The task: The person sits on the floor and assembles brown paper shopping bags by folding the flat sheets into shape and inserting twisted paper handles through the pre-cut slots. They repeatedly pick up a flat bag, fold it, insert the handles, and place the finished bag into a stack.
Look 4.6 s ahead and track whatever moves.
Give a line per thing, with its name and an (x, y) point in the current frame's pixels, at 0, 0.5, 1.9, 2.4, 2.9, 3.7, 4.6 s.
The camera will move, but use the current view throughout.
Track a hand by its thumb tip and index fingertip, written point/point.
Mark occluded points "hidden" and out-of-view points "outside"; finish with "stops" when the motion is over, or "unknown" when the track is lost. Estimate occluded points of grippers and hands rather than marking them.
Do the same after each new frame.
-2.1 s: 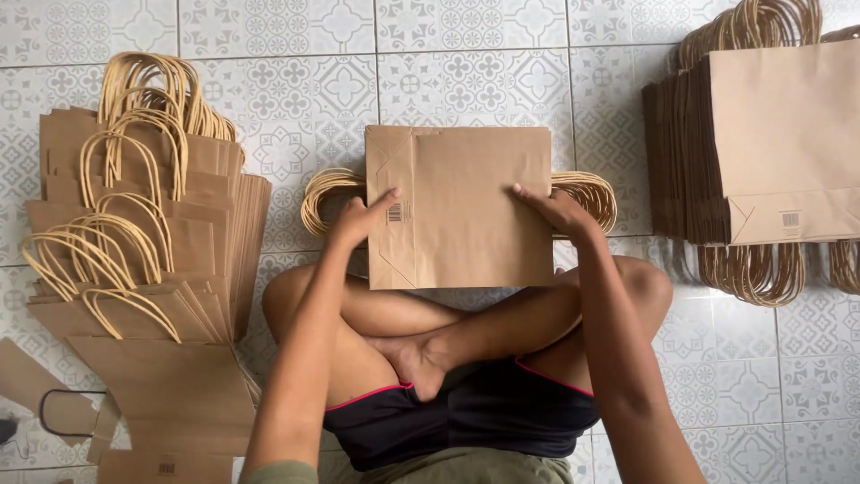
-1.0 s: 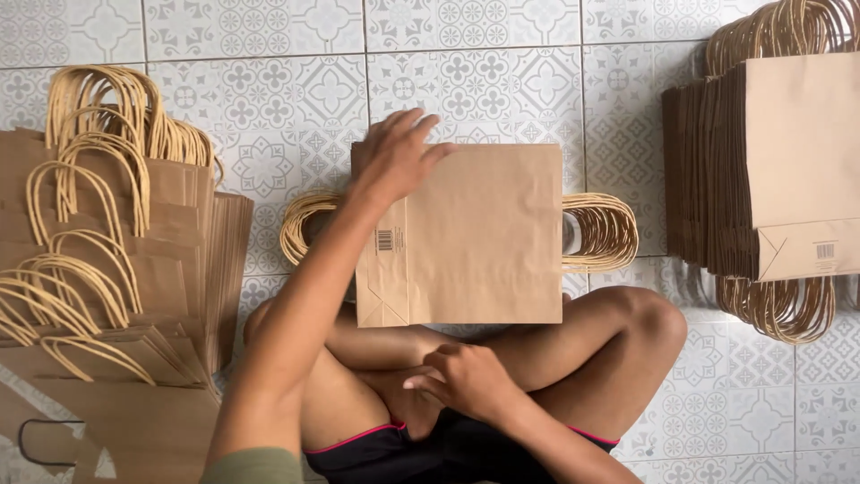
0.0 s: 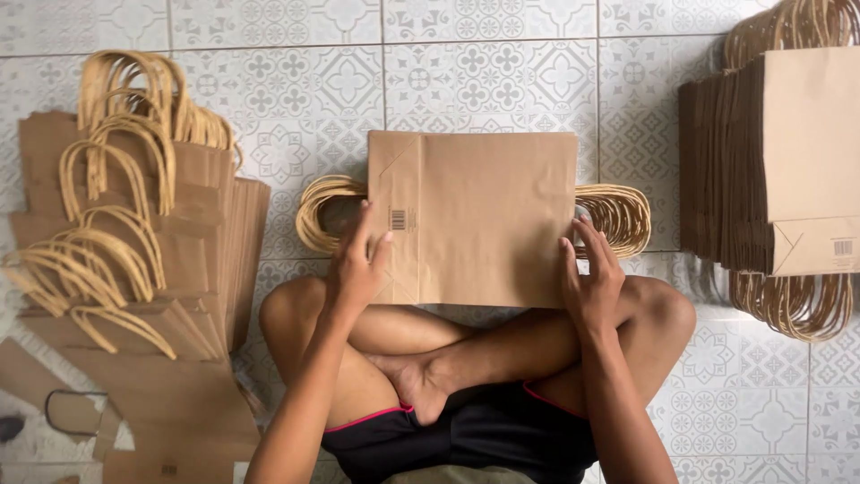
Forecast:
stack of brown paper bags: (472, 218) (474, 216) (465, 200) (473, 204) (476, 202) (408, 201) (425, 196)
left hand: (389, 238)/(374, 203) (380, 245)/(379, 218) (314, 216)/(291, 202) (332, 222)/(320, 219) (328, 229)/(322, 218) (278, 218)/(319, 207) (298, 226)/(301, 197)
right hand: (564, 239)/(573, 223) (558, 240)/(560, 234) (609, 209)/(621, 211) (613, 223)/(624, 213) (607, 219)/(636, 201) (321, 233)/(333, 234) (323, 238)/(334, 237)

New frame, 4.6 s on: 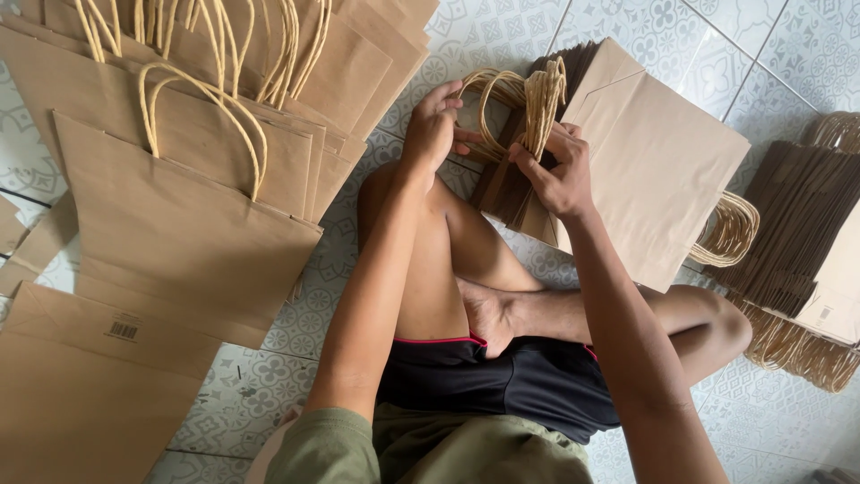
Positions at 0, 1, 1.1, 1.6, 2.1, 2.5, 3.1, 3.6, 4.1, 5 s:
stack of brown paper bags: (634, 167) (630, 200) (619, 195) (608, 192) (616, 184) stops
brown paper bag with handles: (181, 235) (181, 235) (181, 235) (181, 235) (181, 235) (181, 235) (201, 218) (243, 227) (388, 274) (628, 461)
left hand: (448, 118)/(459, 84) (484, 133)/(479, 86) (470, 116)/(472, 85) (464, 113)/(455, 103) (497, 176)/(488, 121) (133, 280)/(145, 259) (109, 261)/(81, 243) (162, 251)/(123, 235) (221, 389)/(204, 362) outside
right hand: (513, 155)/(520, 160) (747, 256)/(773, 253) (731, 249)/(728, 252) (702, 253)/(699, 248) (790, 286)/(839, 274) (478, 324)/(467, 309) (251, 339)/(268, 300) (287, 331)/(303, 326) (489, 363)/(485, 344) outside/(522, 478)

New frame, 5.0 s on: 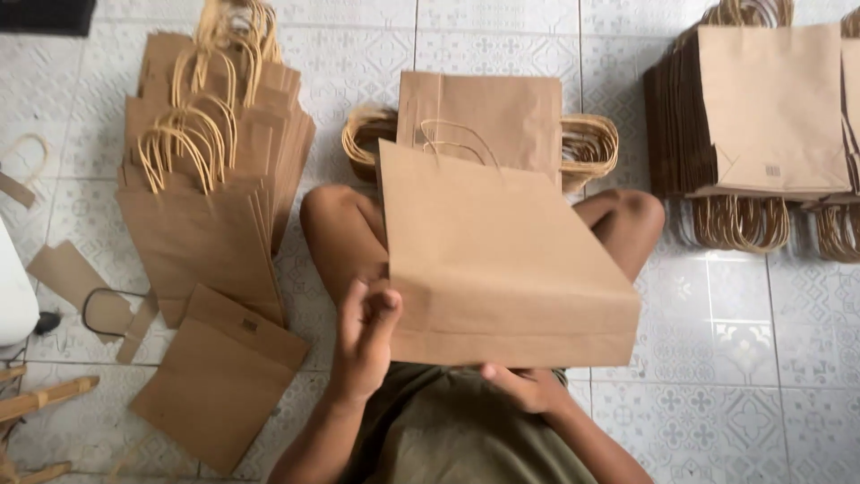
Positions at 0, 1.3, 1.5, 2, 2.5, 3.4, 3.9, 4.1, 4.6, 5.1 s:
brown paper bag with handles: (490, 262) (472, 269) (474, 267) (453, 264) (473, 263) (455, 273) (472, 300) (499, 283) (471, 280) (491, 263)
left hand: (398, 303)/(399, 273) (374, 311)/(414, 331) (353, 313)/(406, 310) (341, 310)/(389, 289) (345, 315)/(400, 307) (422, 353)/(422, 332) (437, 366)/(443, 345) (422, 385)/(419, 386) (409, 321)/(401, 268) (391, 274)/(386, 260)
right hand: (490, 370)/(477, 363) (536, 333)/(504, 356) (539, 335)/(505, 356) (606, 327)/(574, 358) (573, 330)/(583, 340) (519, 326)/(517, 308) (596, 343)/(556, 292) (570, 334)/(572, 300) (539, 346)/(535, 327) (564, 315)/(567, 303)

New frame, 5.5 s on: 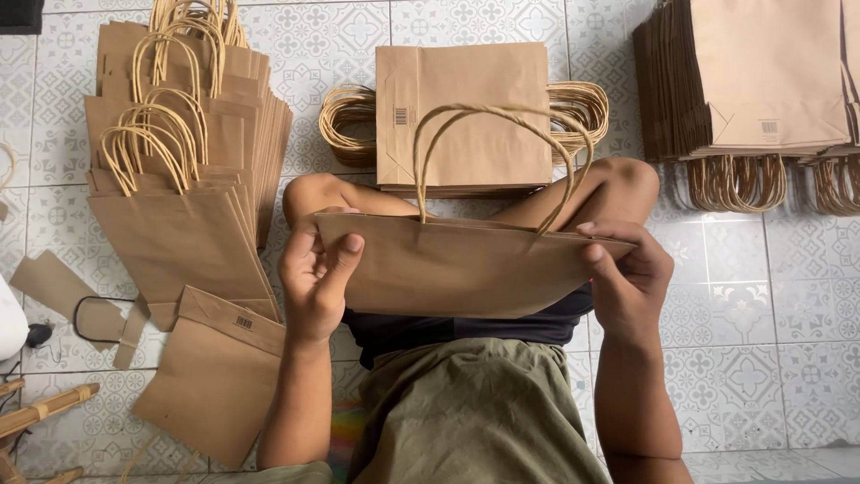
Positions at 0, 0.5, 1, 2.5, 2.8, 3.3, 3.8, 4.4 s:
brown paper bag with handles: (468, 266) (463, 272) (467, 264) (499, 191) (539, 225) (483, 206) (443, 185) (438, 180)
left hand: (358, 238)/(353, 219) (316, 232)/(339, 234) (374, 231)/(370, 220) (437, 267)/(374, 192) (483, 332)/(444, 215) (417, 251)/(444, 244) (402, 247)/(435, 240) (401, 245)/(434, 238)
right hand: (588, 248)/(587, 233) (630, 245)/(579, 248) (544, 277)/(558, 263) (566, 282)/(572, 276) (455, 328)/(461, 286) (465, 224)/(463, 206) (546, 68)/(542, 71) (616, 96)/(607, 80)

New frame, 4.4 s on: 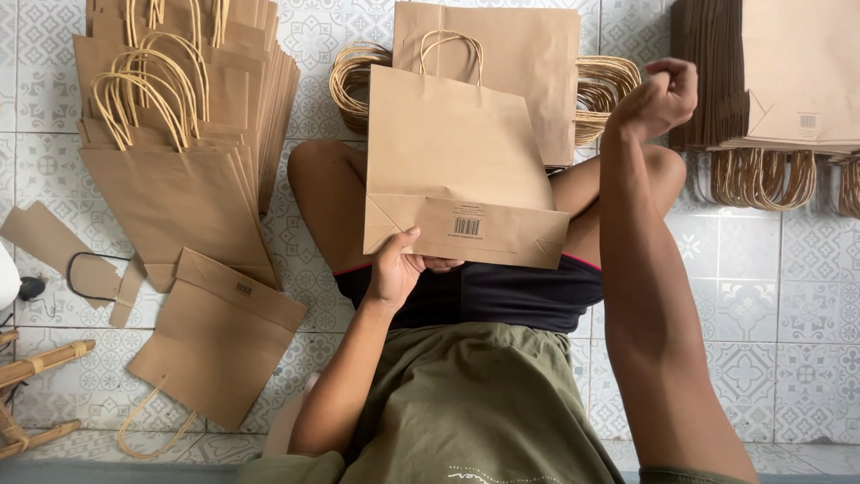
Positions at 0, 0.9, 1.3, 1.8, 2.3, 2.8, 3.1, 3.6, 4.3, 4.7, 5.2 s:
brown paper bag with handles: (457, 168) (473, 213) (499, 250) (504, 255) (498, 274) (479, 240) (478, 234) (499, 229) (506, 284) (510, 286) (534, 262)
left hand: (412, 235)/(447, 230) (417, 287)/(430, 259) (389, 314)/(390, 288) (386, 322)/(374, 276) (402, 330)/(403, 272) (400, 312)/(406, 270) (415, 284)/(403, 239) (407, 248)/(399, 228) (431, 277)/(423, 260) (438, 276)/(424, 253) (420, 299)/(421, 275)
right hand: (653, 89)/(647, 72) (519, 328)/(515, 296) (568, 313)/(556, 281) (671, 348)/(595, 334) (616, 332)/(591, 299) (562, 348)/(570, 291) (556, 315)/(563, 275) (567, 285)/(578, 259) (602, 283)/(608, 272) (606, 287)/(612, 274) (694, 267)/(685, 256)

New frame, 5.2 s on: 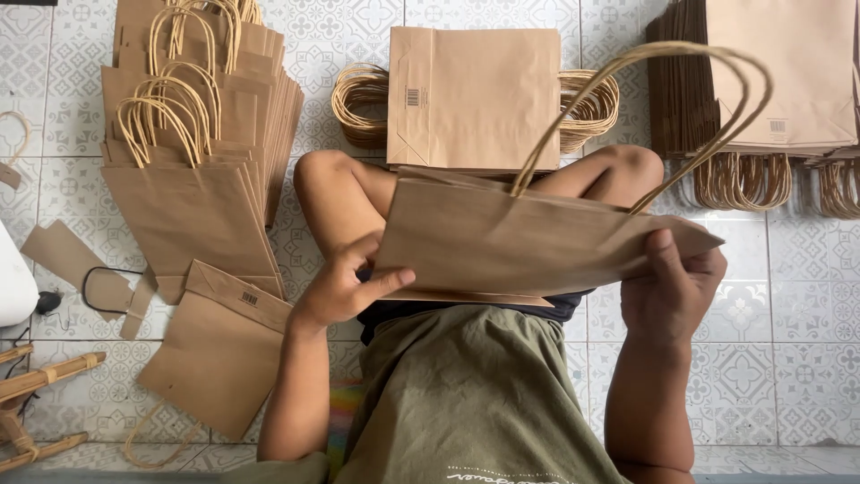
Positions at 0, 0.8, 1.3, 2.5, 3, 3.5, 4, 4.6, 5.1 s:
brown paper bag with handles: (517, 242) (479, 183) (487, 241) (509, 262) (475, 253) (523, 212) (486, 216) (497, 219) (474, 273)
left hand: (411, 282)/(413, 259) (380, 267)/(378, 224) (382, 282)/(386, 276) (458, 307)/(466, 318) (424, 318)/(427, 253) (358, 347)/(400, 312) (405, 208)/(402, 195) (407, 202)/(390, 173) (452, 223)/(451, 203)
right hand: (666, 239)/(657, 229) (691, 258)/(584, 233) (618, 289)/(589, 267) (478, 301)/(490, 276) (636, 270)/(605, 256) (599, 245)/(610, 213) (544, 283)/(540, 252) (578, 239)/(594, 222) (611, 276)/(538, 238)

